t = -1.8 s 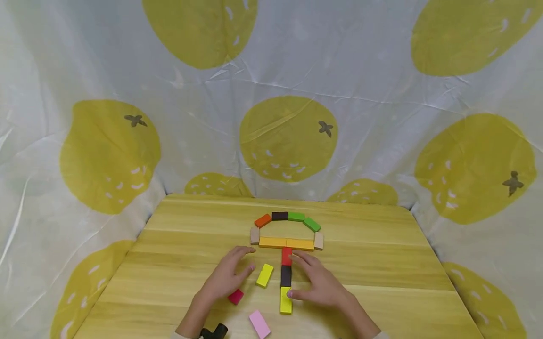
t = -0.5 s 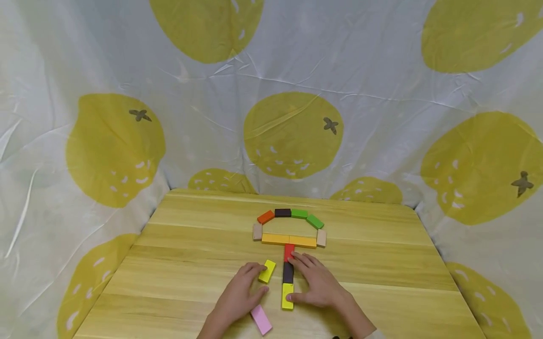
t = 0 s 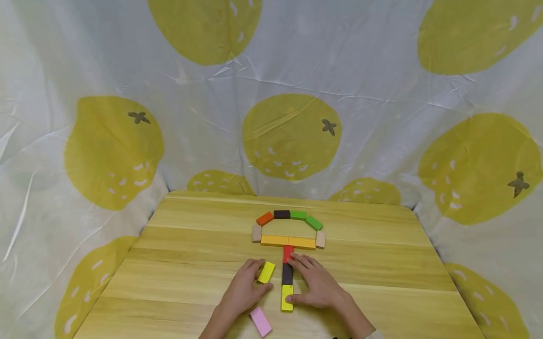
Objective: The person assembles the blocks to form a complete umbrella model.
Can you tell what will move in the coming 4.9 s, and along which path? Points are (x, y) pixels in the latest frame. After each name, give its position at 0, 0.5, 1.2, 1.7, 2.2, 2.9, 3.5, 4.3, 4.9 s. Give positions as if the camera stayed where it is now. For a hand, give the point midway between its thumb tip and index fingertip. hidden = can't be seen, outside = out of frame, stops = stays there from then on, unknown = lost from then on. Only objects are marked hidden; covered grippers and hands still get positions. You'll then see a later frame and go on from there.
yellow rectangular block: (266, 272) (268, 273) (267, 271) (267, 276) (277, 296) (289, 325) (282, 326) (275, 323) (276, 323)
left hand: (264, 274) (265, 275) (264, 275) (263, 281) (274, 301) (288, 330) (281, 330) (275, 325) (276, 325)

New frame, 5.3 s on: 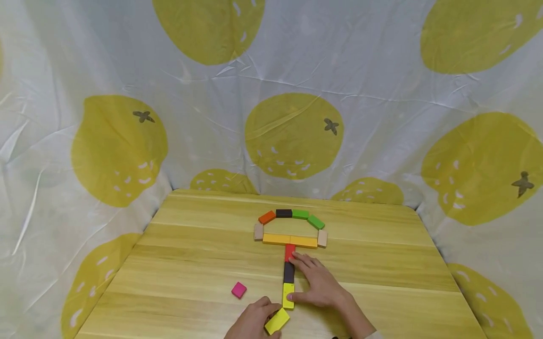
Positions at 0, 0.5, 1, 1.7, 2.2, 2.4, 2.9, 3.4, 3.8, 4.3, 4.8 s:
left hand: (277, 323) (277, 323) (276, 316) (252, 315) (251, 311) (252, 318) (255, 318) (255, 318) (253, 316) (256, 318) (258, 320)

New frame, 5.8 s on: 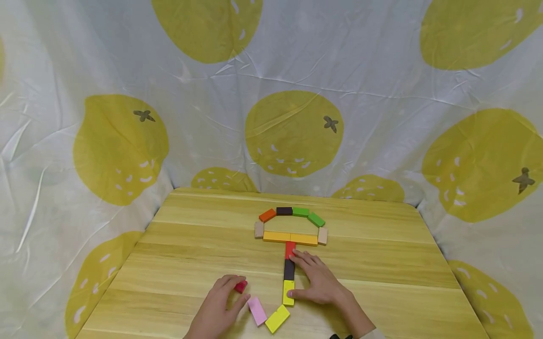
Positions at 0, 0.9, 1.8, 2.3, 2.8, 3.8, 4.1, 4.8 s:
small magenta square block: (241, 285) (241, 283) (253, 283) (254, 287) stops

